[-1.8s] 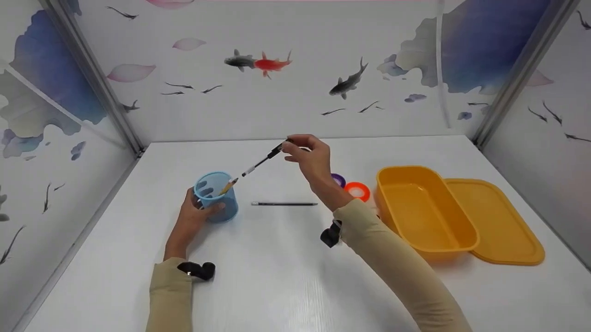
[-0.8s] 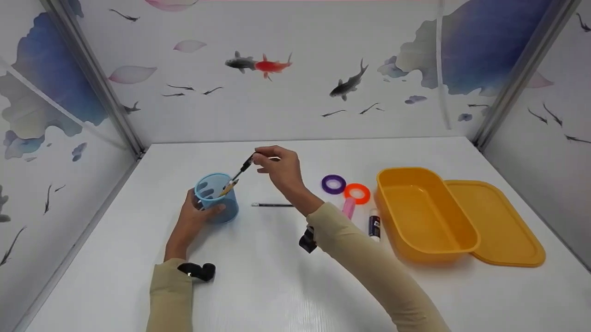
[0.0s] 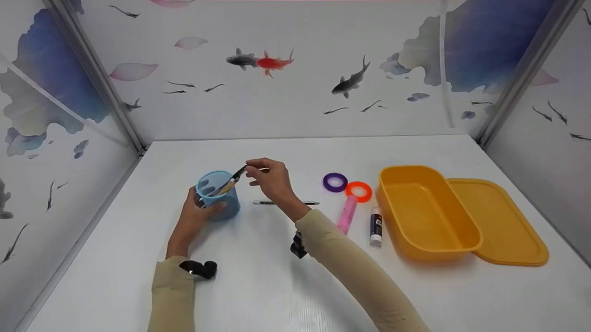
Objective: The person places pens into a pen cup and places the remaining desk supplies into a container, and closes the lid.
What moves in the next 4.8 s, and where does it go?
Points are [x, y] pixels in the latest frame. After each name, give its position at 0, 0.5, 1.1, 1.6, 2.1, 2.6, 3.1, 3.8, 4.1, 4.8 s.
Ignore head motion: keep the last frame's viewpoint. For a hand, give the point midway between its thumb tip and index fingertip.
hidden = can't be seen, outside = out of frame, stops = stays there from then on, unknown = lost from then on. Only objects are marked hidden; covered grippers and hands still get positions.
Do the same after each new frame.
dark pencil: [275, 203] [275, 203] [275, 203] [275, 203] [275, 203] [285, 204] [285, 203] [282, 194] [283, 187] [286, 177]
right hand: [251, 168] [252, 172] [277, 178] [292, 187] [305, 198] [309, 205] [309, 206] [305, 189] [302, 176] [290, 155]

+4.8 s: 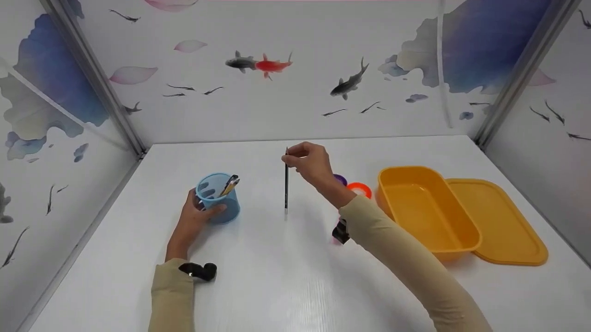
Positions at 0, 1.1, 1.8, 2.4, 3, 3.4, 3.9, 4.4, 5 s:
dark pencil: [286, 180] [248, 149] [236, 173] [229, 183] stops
right hand: [289, 157] [267, 133] [255, 154] [249, 170] [249, 171] [257, 171] [295, 171] [335, 167] [409, 160]

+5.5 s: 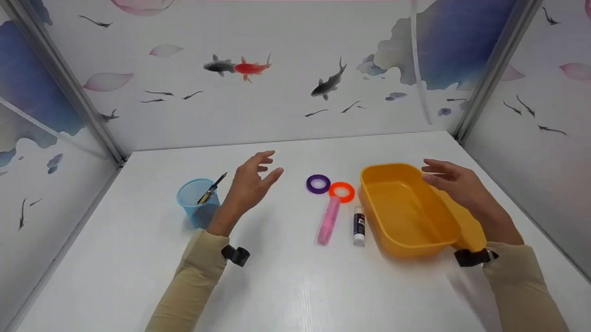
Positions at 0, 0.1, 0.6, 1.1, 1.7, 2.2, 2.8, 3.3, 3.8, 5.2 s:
pink tube: [329, 220] [329, 220] [329, 220] [329, 220] [330, 221] [331, 223] [350, 210] [371, 200] [400, 201] [426, 221]
left hand: [283, 164] [291, 168] [321, 186] [333, 201] [336, 210] [337, 211] [353, 198] [375, 191] [406, 194] [423, 217]
right hand: [426, 169] [431, 170] [441, 178] [442, 191] [439, 195] stops

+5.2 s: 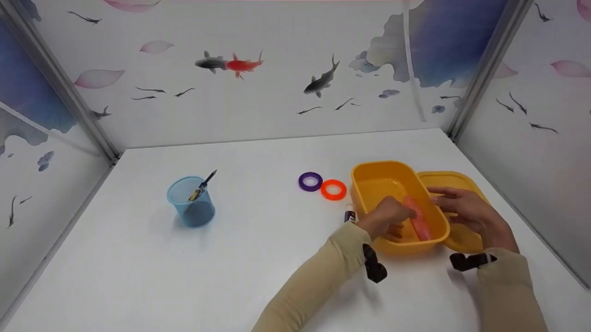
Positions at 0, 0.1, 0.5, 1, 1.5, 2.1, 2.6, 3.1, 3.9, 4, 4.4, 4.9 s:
black and white glue stick: [350, 218] [350, 218] [350, 218] [350, 218] [350, 218] [350, 218] [349, 223] [344, 221] [359, 201] [363, 199] [382, 197] [401, 209]
left hand: [412, 214] [414, 215] [405, 204] [375, 193] [361, 199] [354, 207] [354, 212] [349, 210] [362, 189] [366, 187] [385, 183] [403, 196]

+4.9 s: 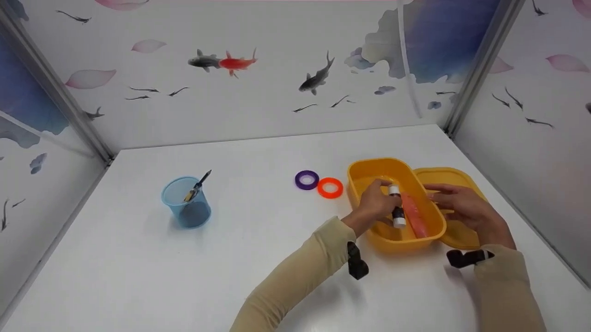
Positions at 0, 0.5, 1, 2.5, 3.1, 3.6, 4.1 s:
black and white glue stick: [397, 207] [402, 214] [406, 222] stops
left hand: [400, 193] [402, 203] [405, 201] [316, 157] [311, 168] [312, 178] [311, 179]

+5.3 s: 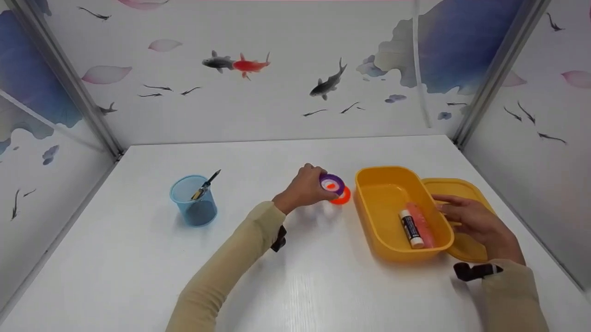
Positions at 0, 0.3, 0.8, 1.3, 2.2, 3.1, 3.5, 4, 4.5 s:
purple tape roll: [331, 185] [351, 187] [388, 208] [403, 226] [389, 236] stops
left hand: [337, 187] [357, 190] [393, 210] [408, 229] [389, 190] [342, 175] [337, 183] [341, 190] [342, 192]

